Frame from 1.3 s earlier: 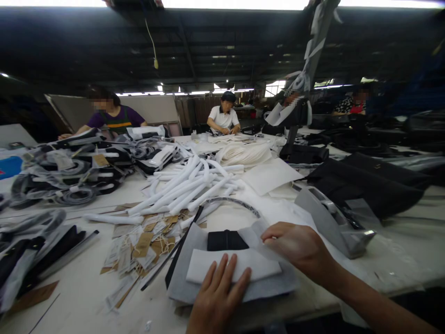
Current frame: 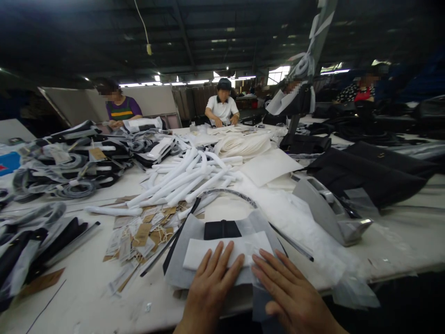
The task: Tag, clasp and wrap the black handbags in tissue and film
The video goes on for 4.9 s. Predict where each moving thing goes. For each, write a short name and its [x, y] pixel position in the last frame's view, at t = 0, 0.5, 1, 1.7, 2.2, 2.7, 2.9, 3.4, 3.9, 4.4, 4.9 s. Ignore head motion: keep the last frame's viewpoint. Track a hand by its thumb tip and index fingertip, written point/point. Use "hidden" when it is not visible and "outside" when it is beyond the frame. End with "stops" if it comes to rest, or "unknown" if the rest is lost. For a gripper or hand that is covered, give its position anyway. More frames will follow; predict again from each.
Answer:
translucent wrapping strip: [263, 288] [272, 309] [277, 310] [275, 311] [273, 311] [274, 327] [272, 325] [271, 312] [255, 253] [256, 249] [257, 246]
left hand: [230, 274]/[243, 257] [230, 284]/[245, 255] [238, 274]/[253, 256] [251, 277]/[258, 264] [250, 276]/[259, 265] [248, 276]/[258, 264] [249, 275]/[258, 263] [249, 277]/[258, 263] [247, 276]/[254, 265] [245, 272]/[253, 264] [254, 282]/[261, 257]
right hand: [265, 302]/[253, 271] [268, 271]/[252, 254] [264, 275]/[254, 259] [273, 273]/[258, 259] [290, 299]/[269, 287] outside/[266, 329] outside [286, 324]/[263, 314] [257, 245]/[250, 252] [252, 240]/[253, 245] [252, 237]/[255, 239]

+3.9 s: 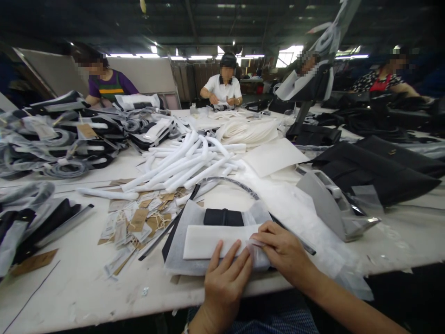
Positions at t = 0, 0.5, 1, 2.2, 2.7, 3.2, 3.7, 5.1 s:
translucent wrapping strip: [257, 246] [257, 240] [259, 238] [263, 237] [261, 238] [260, 238] stops
piece of clear tape: hidden hidden hidden [401, 216] [380, 249] [360, 250] [252, 231] [254, 233]
left hand: [248, 269]/[255, 257] [246, 264]/[254, 257] [253, 274]/[263, 250] [245, 266]/[257, 250] unknown
right hand: [259, 238]/[251, 244] [253, 232]/[254, 237] [253, 228]/[256, 231] [428, 217]/[396, 221] [391, 241]/[376, 240] [369, 260]/[354, 252] [251, 235]/[257, 229] [242, 208]/[238, 204]

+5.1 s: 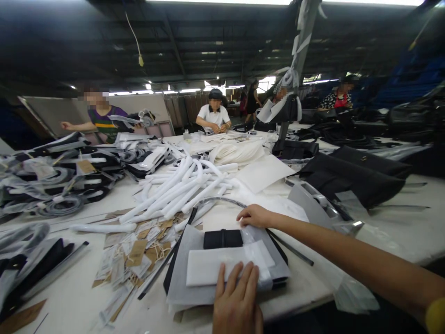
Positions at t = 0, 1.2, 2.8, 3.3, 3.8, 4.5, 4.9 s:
black handbag with tissue and foam pad: [226, 262] [227, 255] hidden [224, 215] [283, 260] [277, 264] [277, 264]
translucent wrapping strip: [258, 259] [258, 259] hidden hidden [319, 262] [314, 270] [314, 270]
left hand: [257, 293]/[260, 268] [192, 291]/[206, 269] unknown
right hand: [240, 227]/[236, 223] [248, 329]/[242, 317] [272, 220]/[267, 221] [250, 273]/[242, 244] [295, 300]/[278, 284] [234, 206]/[236, 205] [233, 208]/[232, 207]

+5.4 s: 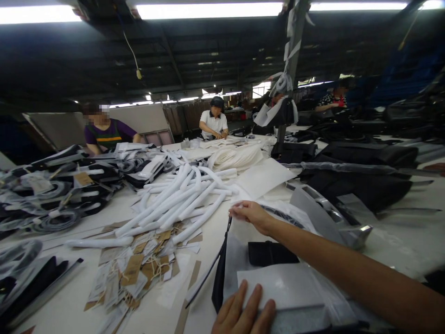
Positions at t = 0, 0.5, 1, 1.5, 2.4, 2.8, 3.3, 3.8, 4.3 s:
translucent wrapping strip: [238, 212] [237, 285] [254, 333] outside outside outside outside outside outside
left hand: [263, 315]/[272, 301] [259, 320]/[264, 304] [248, 323]/[253, 302] [231, 333]/[240, 296] [248, 320]/[253, 301] [248, 313]/[256, 298] [247, 318]/[260, 296] [246, 310]/[259, 291] [248, 315]/[257, 293]
right hand: [229, 206]/[231, 209] [254, 303]/[239, 309] outside outside [260, 329]/[252, 303] [270, 317]/[255, 304] outside outside outside

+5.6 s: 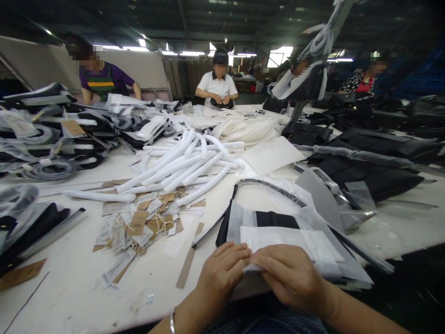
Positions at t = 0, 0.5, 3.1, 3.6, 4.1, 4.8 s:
translucent wrapping strip: [250, 257] [253, 256] hidden hidden hidden [247, 241]
piece of clear tape: hidden hidden [392, 215] [379, 241] [370, 239] [246, 238]
right hand: [264, 262]/[250, 264] [266, 257]/[256, 259] [435, 220]/[402, 219] [388, 233]/[375, 235] [395, 248]/[368, 240] [248, 240]/[250, 234]

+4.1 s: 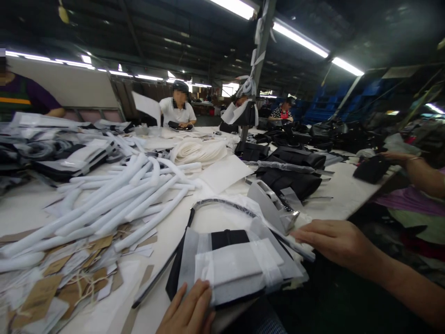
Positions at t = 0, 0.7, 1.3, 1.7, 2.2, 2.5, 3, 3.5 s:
black handbag with tissue and foam pad: [233, 262] [233, 262] [233, 262] [233, 262] [233, 262] [236, 258] [221, 253] [202, 287]
translucent wrapping strip: [268, 260] [268, 260] [268, 260] [268, 260] [268, 260] [270, 258] [261, 232] hidden
translucent wrapping strip: hidden [201, 272] [203, 262] [203, 262] [203, 262] [205, 274] [194, 276] hidden
piece of clear tape: [293, 238] [200, 269] [204, 255] [202, 260] [202, 260] hidden hidden hidden
right hand: [306, 241]/[292, 239] [203, 270]/[206, 261] [202, 247]/[209, 233] [201, 268]/[191, 225] [204, 224]/[202, 226] [252, 220]/[254, 214] [254, 208]/[254, 186] [233, 195]/[214, 197]

